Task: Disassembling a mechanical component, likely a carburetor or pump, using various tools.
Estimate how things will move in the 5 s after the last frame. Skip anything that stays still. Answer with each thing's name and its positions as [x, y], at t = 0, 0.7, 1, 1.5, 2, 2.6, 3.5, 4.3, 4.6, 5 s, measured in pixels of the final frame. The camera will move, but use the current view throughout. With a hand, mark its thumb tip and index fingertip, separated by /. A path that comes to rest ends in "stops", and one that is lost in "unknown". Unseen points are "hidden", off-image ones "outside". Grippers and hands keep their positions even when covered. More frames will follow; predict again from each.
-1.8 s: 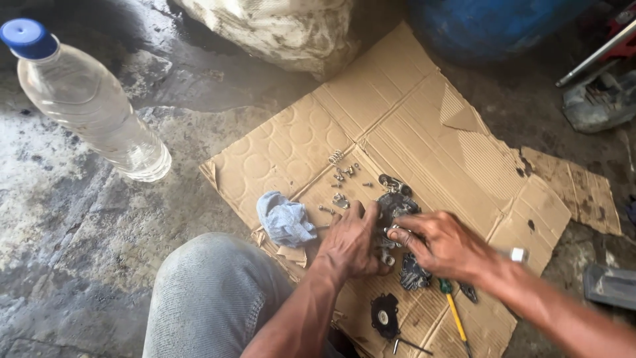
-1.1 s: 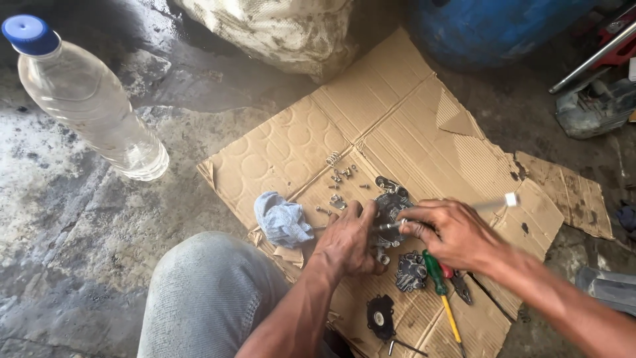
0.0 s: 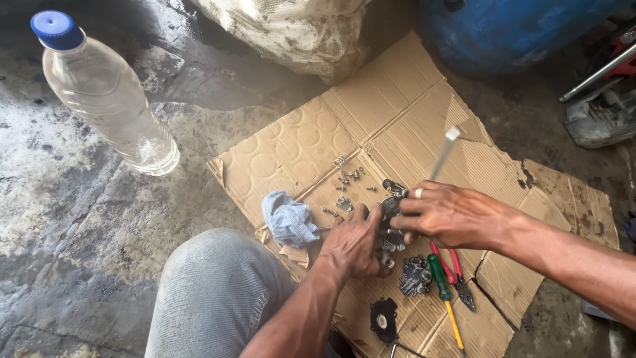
silver offset ring wrench: [429, 181] [454, 246] [434, 182] [454, 216] [417, 230] [415, 178] [450, 201] [436, 192] [407, 236] [453, 221]
right hand: [425, 230]/[393, 226] [410, 224]/[410, 222] [415, 239]/[392, 226] [402, 244]/[396, 228] [408, 220]/[406, 228] [416, 239]/[390, 229] [414, 232]/[404, 220] [413, 241]/[393, 228] [391, 235]/[389, 229] [418, 234]/[403, 227]

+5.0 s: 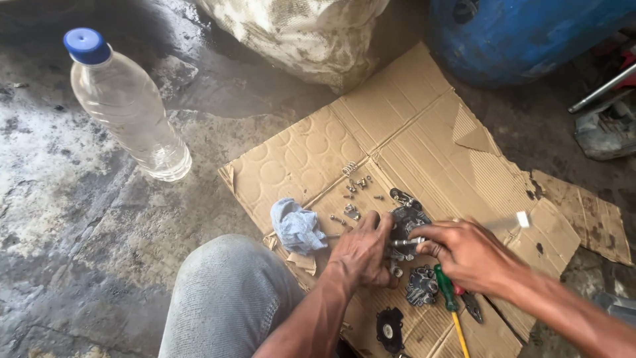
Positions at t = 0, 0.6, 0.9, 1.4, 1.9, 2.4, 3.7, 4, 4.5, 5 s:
silver offset ring wrench: [465, 230] [415, 180] [429, 186] [465, 222] [471, 253] [429, 183] [457, 214] [460, 222] [465, 271] [503, 214]
right hand: [430, 243]/[414, 234] [429, 247]/[406, 241] [418, 253]/[405, 237] [423, 251]/[414, 238] [429, 255]/[422, 240] [439, 242]/[405, 235] [414, 261]/[408, 235] [423, 247]/[415, 232] [415, 250]/[415, 241] [466, 215]/[459, 200]

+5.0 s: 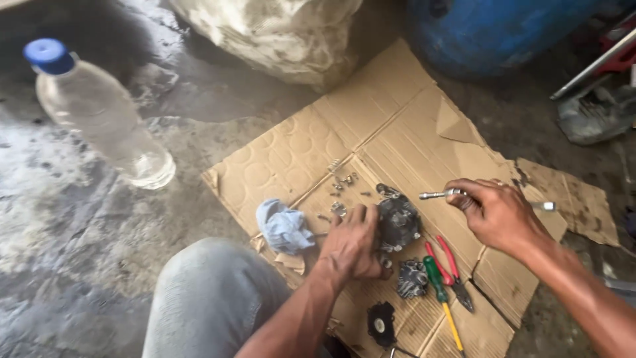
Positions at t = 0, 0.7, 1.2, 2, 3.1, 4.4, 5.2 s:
silver offset ring wrench: [489, 200] [482, 175] [462, 275] [468, 161] [440, 207] [485, 196] [446, 211]
right hand: [453, 202]/[445, 188] [462, 214]/[432, 204] [444, 195]/[439, 216] [470, 202]/[433, 206] [445, 196]/[450, 217] [453, 215]/[459, 210] [452, 200]/[458, 220]

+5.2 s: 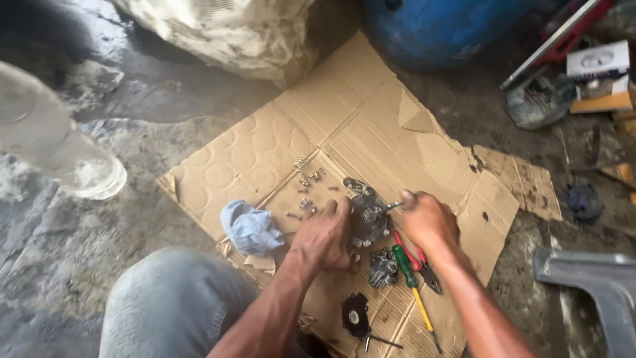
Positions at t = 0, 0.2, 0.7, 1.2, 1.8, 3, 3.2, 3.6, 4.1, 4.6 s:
silver offset ring wrench: [402, 204] [443, 216] [427, 175] [429, 176] [438, 188] [448, 218] [445, 224] [426, 188] [415, 182] [441, 256]
left hand: [352, 268]/[338, 209] [344, 263]/[338, 210] [346, 259]/[338, 211] [345, 267]/[336, 211] [346, 275]/[336, 211] [341, 248]/[334, 204] [340, 244]/[335, 205] [348, 266]/[335, 206] [347, 264]/[338, 207] [348, 269]/[339, 209]
right hand: [408, 193]/[414, 212] [418, 199]/[415, 203] [417, 205]/[396, 200] [409, 216]/[397, 202] [403, 216]/[413, 201] [417, 196]/[414, 195] [428, 231]/[410, 219] [427, 221]/[390, 219] [433, 219]/[392, 225] [407, 245]/[404, 228]

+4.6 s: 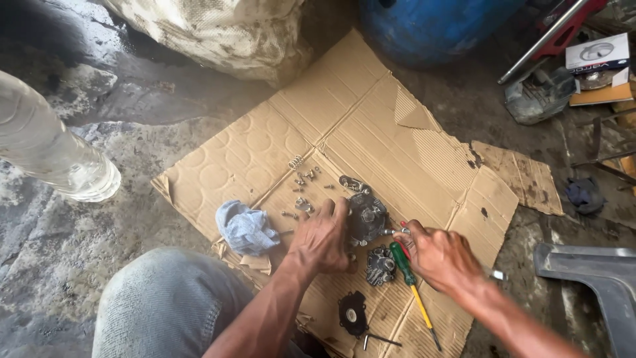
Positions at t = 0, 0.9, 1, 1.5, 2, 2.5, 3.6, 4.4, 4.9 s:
silver offset ring wrench: [445, 251] [444, 199] [441, 188] [444, 194] [448, 207] [451, 229] [417, 173] [405, 167] [351, 196]
left hand: [349, 267]/[339, 207] [352, 265]/[338, 200] [352, 263]/[339, 201] [355, 264]/[339, 204] [353, 264]/[339, 207] [352, 264]/[340, 208] [346, 252]/[330, 185] [351, 259]/[334, 200] [352, 265]/[337, 210]
right hand: [409, 241]/[406, 224] [436, 226]/[406, 212] [432, 219]/[403, 211] [427, 222]/[416, 219] [414, 230]/[422, 223] [414, 231]/[418, 225] [406, 185]/[389, 178] [378, 188]/[361, 179] [358, 181]/[369, 197]

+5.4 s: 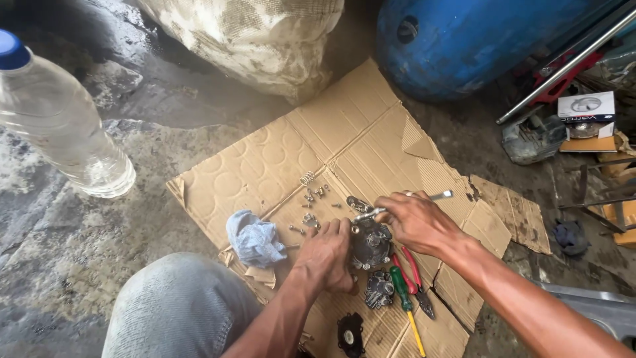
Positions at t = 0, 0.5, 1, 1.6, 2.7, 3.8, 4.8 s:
silver offset ring wrench: [405, 203] [392, 182] [397, 184] [419, 231] [392, 187] [416, 241] [422, 230]
right hand: [397, 215]/[380, 209] [380, 229]/[371, 219] [383, 217]/[382, 211] [368, 219]/[384, 218] [382, 221]/[369, 212] [366, 219]/[377, 216] [403, 270]/[382, 262]

